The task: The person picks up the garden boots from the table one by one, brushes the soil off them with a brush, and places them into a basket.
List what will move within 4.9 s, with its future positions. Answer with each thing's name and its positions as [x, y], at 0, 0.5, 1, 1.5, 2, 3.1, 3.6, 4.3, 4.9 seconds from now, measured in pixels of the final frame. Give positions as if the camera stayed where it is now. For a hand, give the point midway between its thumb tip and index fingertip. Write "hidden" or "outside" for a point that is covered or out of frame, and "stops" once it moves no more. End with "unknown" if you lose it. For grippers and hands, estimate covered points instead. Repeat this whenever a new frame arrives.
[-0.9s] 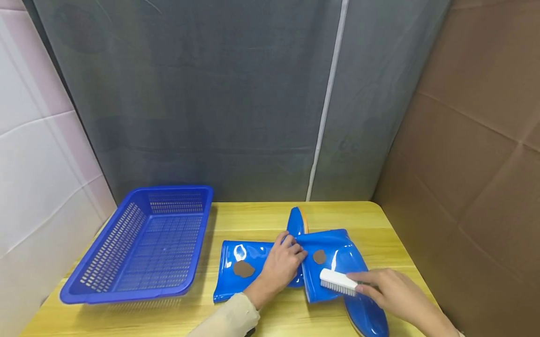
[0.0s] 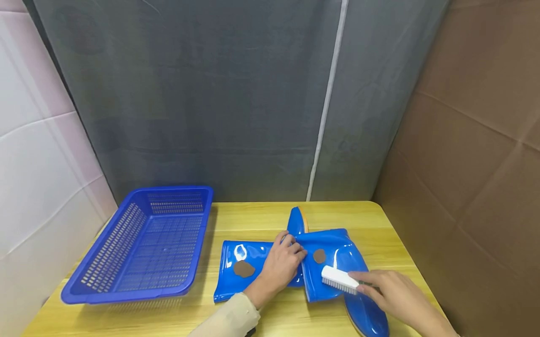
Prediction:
white scrub brush: [346, 280] [347, 272] [343, 286] [346, 276] [339, 292] [336, 249] [337, 258] [339, 271] [338, 251]
right hand: [339, 283] [341, 275] [337, 283] [342, 280] [332, 291] [331, 249] [332, 256] [334, 269] [334, 254]

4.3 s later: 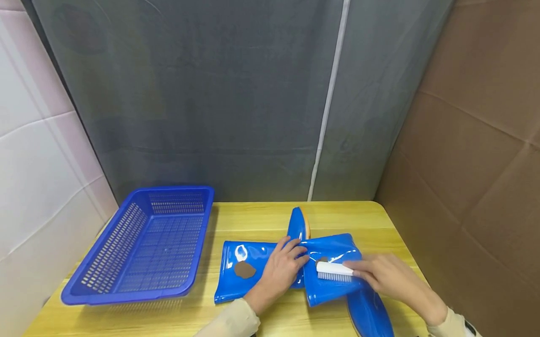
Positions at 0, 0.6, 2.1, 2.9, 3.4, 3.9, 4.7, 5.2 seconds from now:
white scrub brush: [341, 271] [340, 252] [343, 268] [338, 264] [343, 255] [346, 261] [341, 261] [344, 250]
right hand: [336, 270] [336, 254] [339, 266] [335, 261] [338, 260] [341, 262] [336, 259] [338, 252]

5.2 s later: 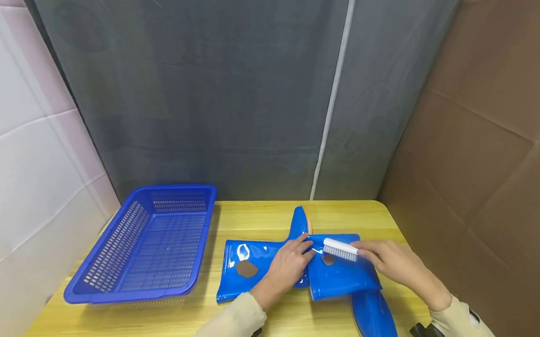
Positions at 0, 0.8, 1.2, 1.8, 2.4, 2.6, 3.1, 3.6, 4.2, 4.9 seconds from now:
white scrub brush: [347, 250] [347, 251] [344, 277] [345, 267] [340, 262] [342, 275] [347, 303] [345, 264] [343, 303] [369, 268]
small brown soil patch: [328, 259] [328, 259] [324, 267] [320, 265] [322, 267] [323, 273] [327, 290] [329, 284] [306, 311] [302, 307]
left hand: [301, 255] [301, 255] [303, 256] [301, 253] [301, 250] [300, 252] [299, 254] [300, 254] [299, 254] [301, 238]
right hand: [341, 252] [342, 252] [339, 266] [340, 263] [336, 258] [336, 271] [340, 297] [339, 264] [336, 298] [363, 266]

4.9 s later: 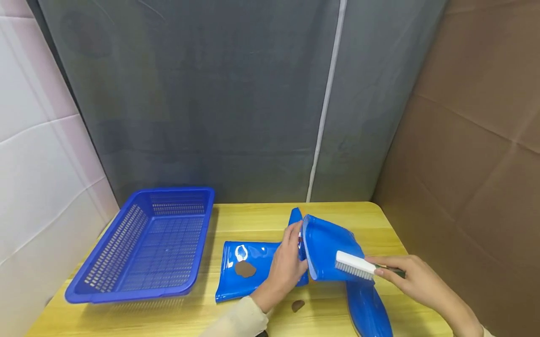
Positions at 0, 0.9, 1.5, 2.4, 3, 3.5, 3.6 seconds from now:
blue rubber garden boot: [348, 265] [360, 268] [364, 262] [347, 233] [319, 219] [284, 203] hidden
white scrub brush: [362, 267] [382, 253] [387, 255] [380, 248] [366, 249] [359, 251] hidden
left hand: [297, 238] [348, 256] [354, 260] [329, 232] [300, 218] [263, 204] unknown
right hand: [356, 265] [376, 252] [377, 252] [375, 250] [361, 251] [352, 252] unknown

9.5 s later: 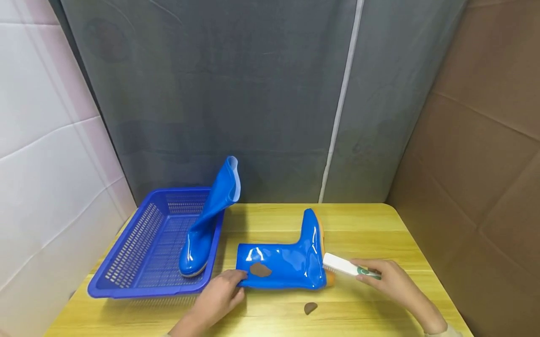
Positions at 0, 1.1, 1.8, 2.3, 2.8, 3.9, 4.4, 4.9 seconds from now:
blue rubber garden boot: [287, 261] [324, 255] [325, 255] [332, 259] stops
white scrub brush: [348, 267] [365, 258] [365, 256] [356, 258] [345, 273] [355, 277] [344, 267] [349, 266]
left hand: [234, 281] [294, 276] [280, 256] [304, 273] stops
right hand: [340, 267] [358, 259] [358, 258] [350, 259] [339, 272] [349, 275] [340, 267] [345, 265]

